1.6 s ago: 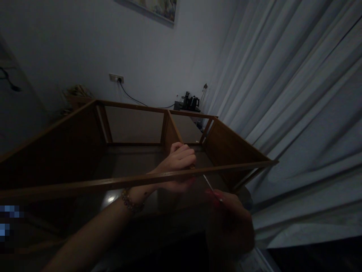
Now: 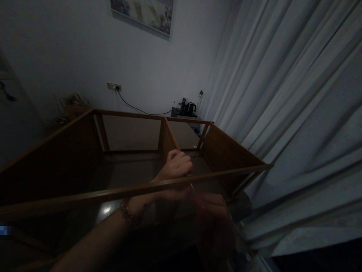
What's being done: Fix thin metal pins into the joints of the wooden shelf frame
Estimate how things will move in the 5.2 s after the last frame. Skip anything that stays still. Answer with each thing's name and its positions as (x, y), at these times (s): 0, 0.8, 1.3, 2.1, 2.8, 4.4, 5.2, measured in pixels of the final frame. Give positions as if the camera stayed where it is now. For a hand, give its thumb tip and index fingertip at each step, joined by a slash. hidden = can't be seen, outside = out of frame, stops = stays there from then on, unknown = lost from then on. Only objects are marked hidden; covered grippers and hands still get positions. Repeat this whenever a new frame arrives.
left hand: (198, 184)/(190, 177) (189, 184)/(186, 177) (191, 186)/(187, 177) (193, 185)/(187, 178) (191, 183)/(187, 178) (198, 183)/(190, 176) (196, 181)/(188, 176)
right hand: (201, 209)/(195, 205) (207, 209)/(203, 201) (203, 205)/(197, 219) (200, 203)/(204, 204) (194, 214)/(188, 210) (200, 203)/(197, 203) (200, 213)/(187, 189)

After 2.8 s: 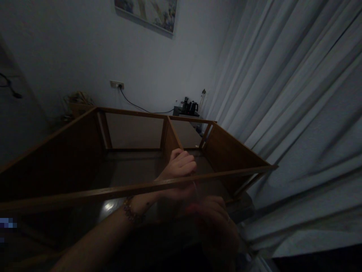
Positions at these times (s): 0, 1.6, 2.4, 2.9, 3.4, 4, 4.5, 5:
left hand: (193, 183)/(190, 177) (200, 182)/(193, 175) (199, 180)/(191, 175) unknown
right hand: (197, 214)/(191, 209) (203, 202)/(200, 203) (203, 213)/(190, 188) (197, 217)/(187, 208) (201, 209)/(195, 197) (209, 212)/(197, 207) (205, 207)/(202, 207) (202, 198)/(199, 215)

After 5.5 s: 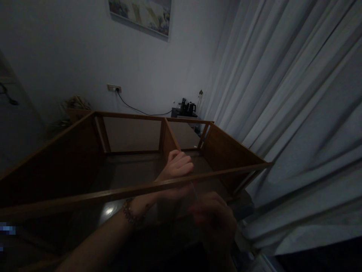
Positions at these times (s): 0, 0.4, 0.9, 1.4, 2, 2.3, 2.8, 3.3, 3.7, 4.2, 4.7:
right hand: (196, 215)/(190, 213) (197, 212)/(190, 209) (197, 206)/(194, 204) (202, 210)/(203, 207) (203, 202)/(197, 207) (202, 204)/(195, 198) (201, 223)/(190, 206) (191, 212)/(191, 209) (204, 201)/(201, 202) (201, 211)/(201, 208) (201, 205)/(202, 203)

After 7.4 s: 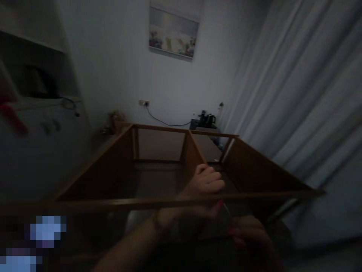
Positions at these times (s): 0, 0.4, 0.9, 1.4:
right hand: (238, 242)/(234, 241) (236, 236)/(231, 238) (228, 230)/(226, 234) (235, 236)/(224, 230)

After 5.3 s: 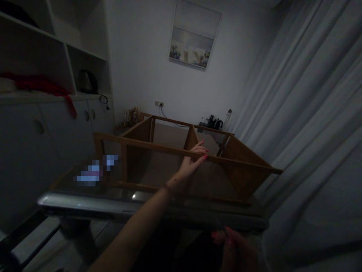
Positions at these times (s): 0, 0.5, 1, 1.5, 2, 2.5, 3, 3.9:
thin metal hex key: (223, 227) (221, 223) (219, 219) (218, 215) (212, 207) (213, 185) (214, 167) (215, 171)
left hand: (207, 156)/(207, 156) (205, 155)/(207, 154) (207, 158)/(208, 153) (206, 158)/(207, 154) (207, 158)/(206, 157) (206, 159)/(199, 159) stops

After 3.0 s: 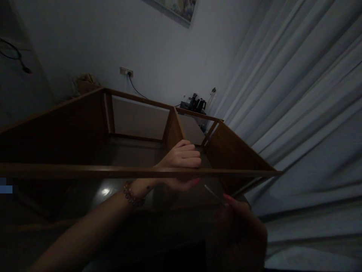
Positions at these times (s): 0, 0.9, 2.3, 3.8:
left hand: (200, 181)/(190, 174) (199, 182)/(192, 173) (194, 177)/(190, 172) (197, 179)/(191, 172)
right hand: (221, 207)/(219, 203) (220, 197)/(215, 188) (195, 174)/(196, 178) (195, 175)/(199, 176)

